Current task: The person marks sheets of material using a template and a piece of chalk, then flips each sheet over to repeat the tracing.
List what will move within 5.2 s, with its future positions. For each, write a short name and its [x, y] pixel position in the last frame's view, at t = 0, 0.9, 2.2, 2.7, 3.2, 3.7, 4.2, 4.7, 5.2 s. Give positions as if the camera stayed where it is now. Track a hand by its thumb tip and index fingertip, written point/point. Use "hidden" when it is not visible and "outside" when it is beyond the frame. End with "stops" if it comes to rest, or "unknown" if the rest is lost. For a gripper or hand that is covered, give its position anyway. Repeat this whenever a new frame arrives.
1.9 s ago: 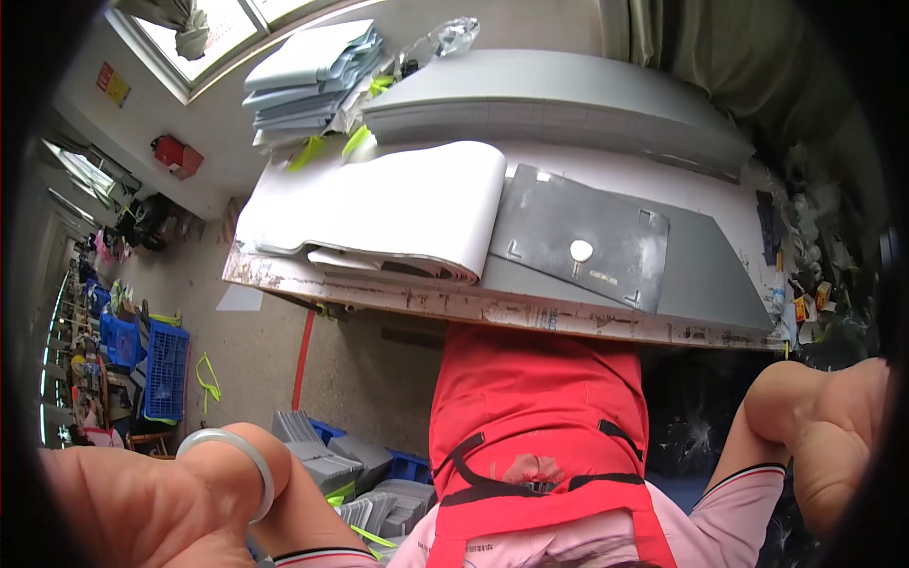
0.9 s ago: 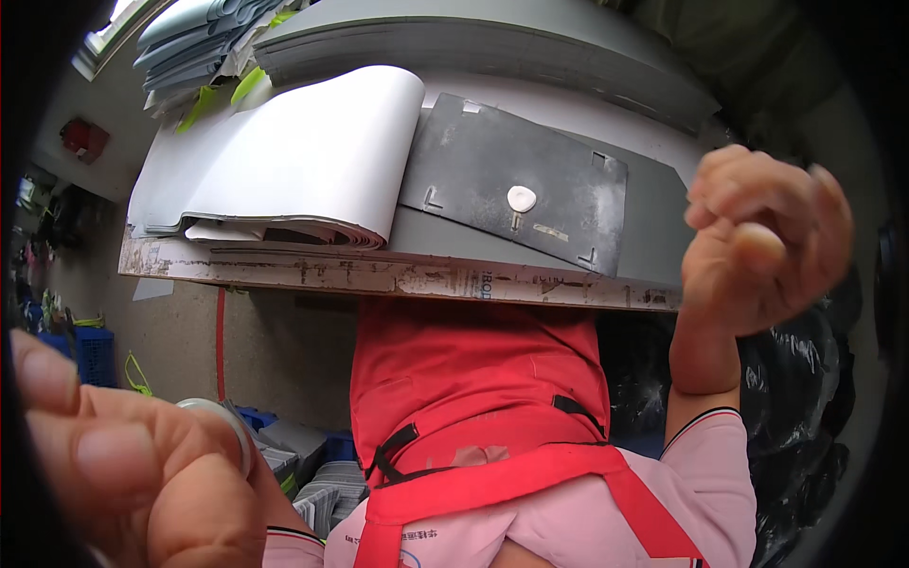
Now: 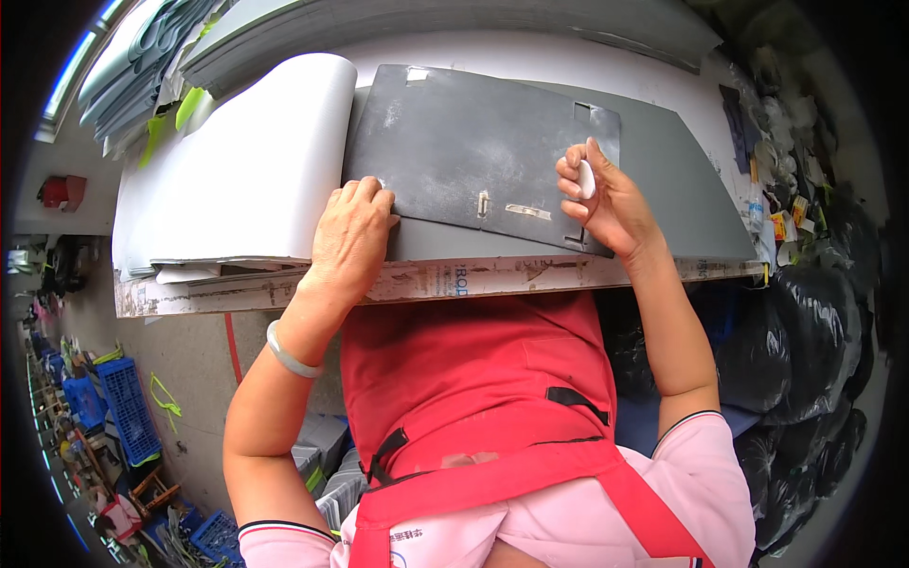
dark grey slotted template: [480, 156] [479, 175] stops
white chalk piece: [585, 179] hidden [630, 230] [631, 206] [609, 222] [598, 232] [611, 227] [622, 182] [576, 98]
left hand: [387, 217]/[385, 203] [405, 258]/[400, 244] [463, 242]/[459, 228] [508, 186]/[509, 179] [510, 185]/[510, 179] [510, 184]/[511, 178] [509, 184]/[510, 178] [509, 184]/[509, 176] [512, 191]/[514, 159]
right hand: [589, 145]/[571, 162] [587, 253]/[602, 237] [611, 237]/[615, 231] [608, 223]/[602, 205] [608, 220]/[606, 205] [597, 236]/[598, 232] [606, 231]/[610, 219] [613, 183]/[613, 180] [572, 99]/[578, 101]

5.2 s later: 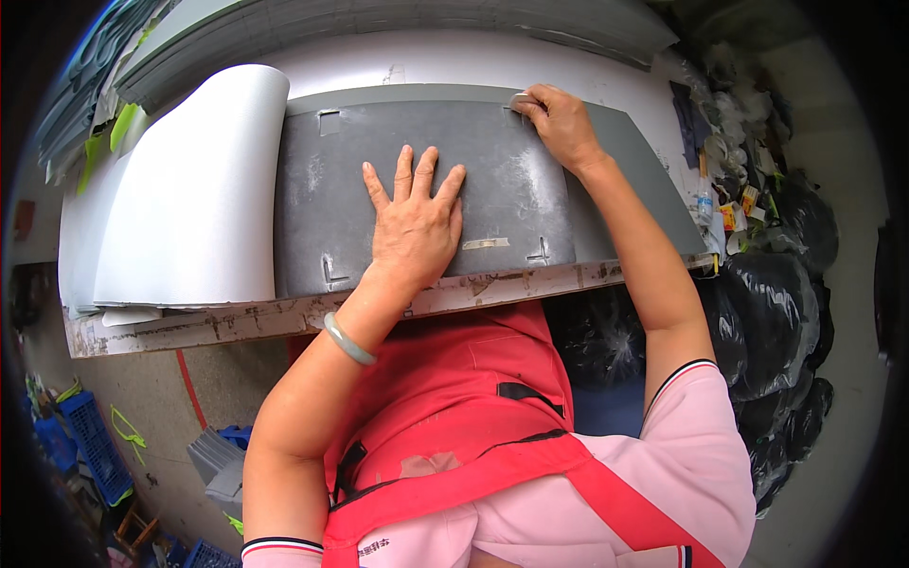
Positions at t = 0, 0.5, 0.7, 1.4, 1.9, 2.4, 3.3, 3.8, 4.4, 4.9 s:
dark grey slotted template: [423, 189] [423, 189] [423, 189] [423, 189] [423, 189] [423, 189] [423, 189] [423, 189] [423, 189] [474, 102]
white chalk piece: [523, 101] [536, 106] [534, 106] [340, 100] [349, 99] [352, 157] [350, 256] [533, 133] [553, 110] [613, 106]
right hand: [518, 102]/[524, 104] [530, 103]/[532, 99] [528, 103]/[531, 94] [333, 102]/[341, 99] [339, 95]/[348, 87] [340, 153]/[348, 147] [350, 261]/[356, 249] [532, 138]/[535, 133] [554, 112]/[556, 105] [617, 109]/[588, 102]

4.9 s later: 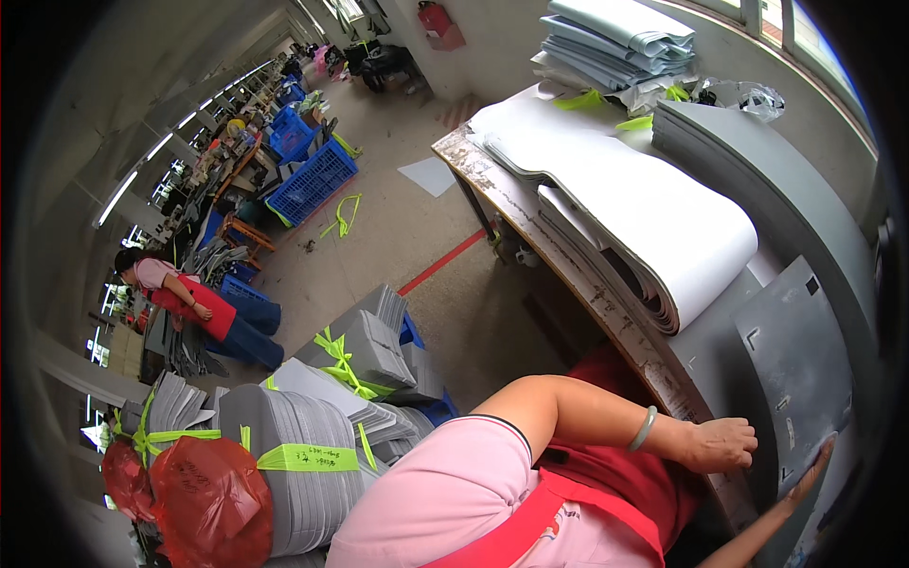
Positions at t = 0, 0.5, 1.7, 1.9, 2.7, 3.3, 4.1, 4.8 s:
dark grey slotted template: [798, 366] [799, 377] [788, 376] [766, 383] [752, 382] [749, 385] [746, 386] [741, 382]
white chalk piece: [829, 442] [821, 449] [808, 472] [805, 461] [805, 430] [796, 429] [793, 429] [803, 444]
grey sheet with white backing: [724, 362] [724, 358] [690, 194] [637, 222] [681, 247] stops
left hand: [727, 462]/[739, 455] [720, 443]/[725, 433] [631, 115]/[624, 109] [540, 153]/[523, 140] [690, 372]/[704, 361] [682, 378]/[687, 367] [680, 376]/[684, 365] [753, 413]/[749, 405]
right hand: [830, 444]/[822, 428] [823, 453]/[816, 438] [807, 476]/[805, 459] [805, 471]/[802, 454] [803, 426]/[798, 429] [793, 426]/[789, 429] [790, 426]/[787, 429] [800, 437]/[797, 439]

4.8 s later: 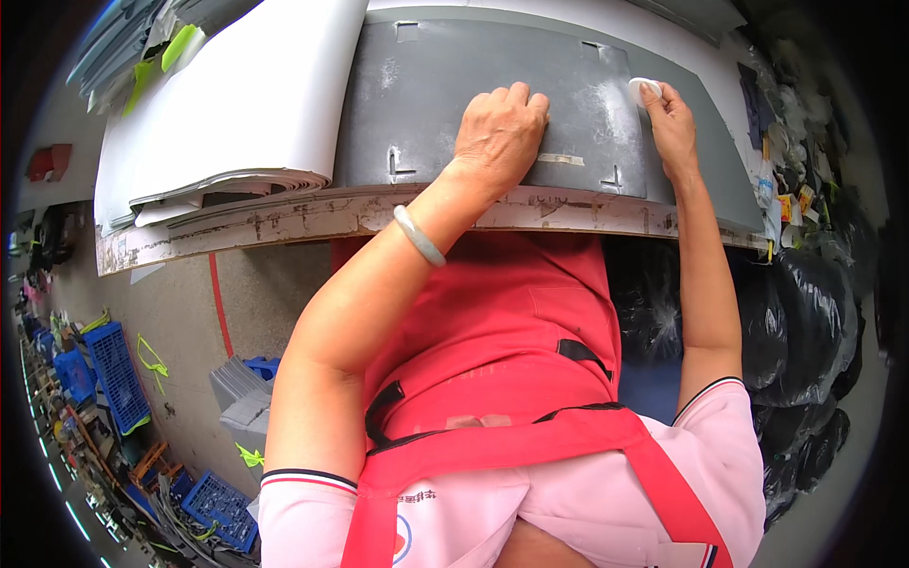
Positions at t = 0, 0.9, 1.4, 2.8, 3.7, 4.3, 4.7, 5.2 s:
white chalk piece: [645, 91] [625, 171] [625, 124] [506, 13] [413, 25] [408, 157] [404, 149] [424, 128]
left hand: [539, 120]/[525, 118] [527, 116]/[533, 96] [526, 117]/[533, 95] [532, 124]/[537, 97] [540, 131]/[536, 99] [544, 124]/[542, 93] [544, 122]/[539, 92] [544, 117]/[536, 81]
right hand: [634, 88]/[632, 92] [618, 174]/[623, 171] [616, 119]/[615, 114] [502, 15]/[505, 15] [402, 21]/[412, 17] [403, 143]/[408, 141] [402, 156]/[402, 143] [435, 123]/[437, 117]

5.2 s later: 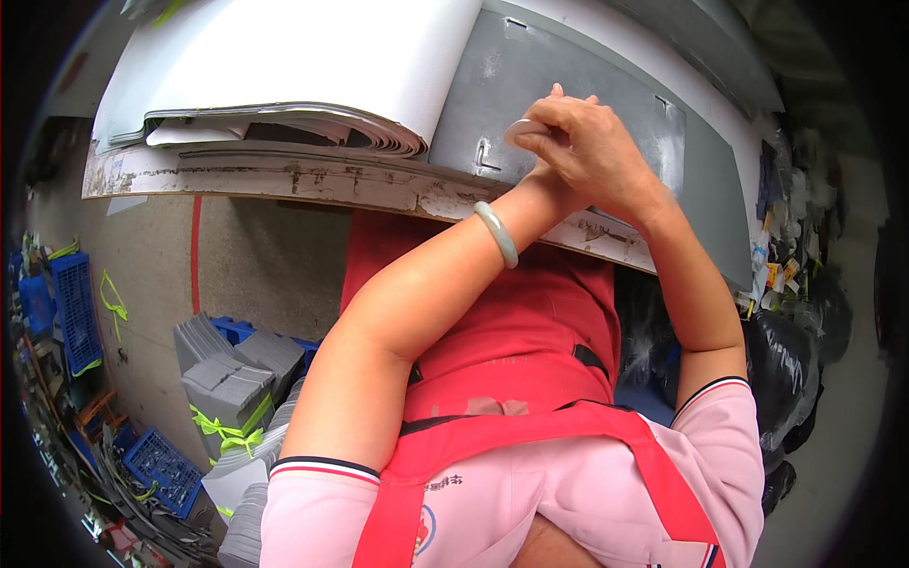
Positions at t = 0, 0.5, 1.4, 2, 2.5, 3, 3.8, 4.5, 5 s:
dark grey slotted template: [565, 114] [565, 114] [629, 99] [625, 91] [683, 79] [678, 124] [589, 123] [593, 134] [589, 136]
white chalk piece: [524, 132] [690, 144] [702, 134] [705, 143] [752, 168] [759, 208] [685, 150] [674, 152] [673, 155]
grey sheet with white backing: [713, 192] [713, 192] [713, 192] [713, 192] [533, 108] outside [343, 33] stops
left hand: [621, 158]/[622, 123] [619, 155]/[615, 140] [596, 188]/[597, 181] [574, 195]/[574, 186] [678, 202]/[681, 194] outside [498, 171]/[511, 151] [494, 182]/[491, 164] [494, 183]/[482, 169]
right hand: [539, 132]/[539, 126] [690, 142]/[685, 143] [711, 140]/[687, 128] [712, 145]/[686, 131] [754, 169]/[729, 148] [759, 213]/[739, 186] [683, 148]/[677, 154] [672, 155]/[668, 150] [670, 158]/[666, 155]

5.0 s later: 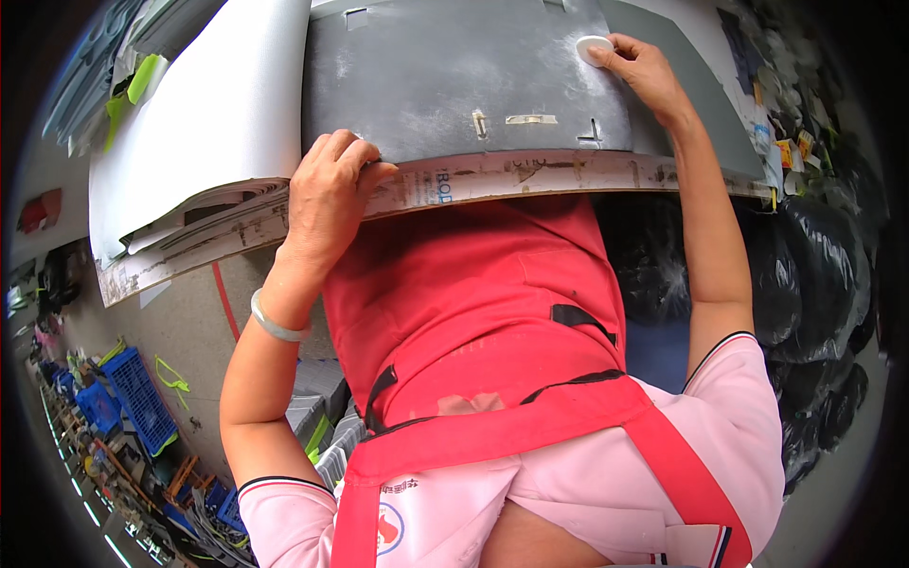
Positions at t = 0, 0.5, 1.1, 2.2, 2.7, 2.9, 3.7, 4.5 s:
white chalk piece: [594, 50] [591, 50] [604, 53] [612, 127] [591, 28] [571, 0] outside outside
left hand: [389, 166]/[369, 160] [383, 167]/[365, 160] [511, 104]/[504, 98] [504, 86]/[514, 60] [507, 93]/[516, 67] [508, 95]/[514, 69] [512, 93]/[518, 68] [525, 95]/[521, 67]
right hand: [589, 54]/[590, 53] [585, 53]/[585, 51] [601, 52]/[601, 56] [607, 124]/[610, 115] [584, 27]/[587, 29] [565, 0]/[572, 5] outside outside

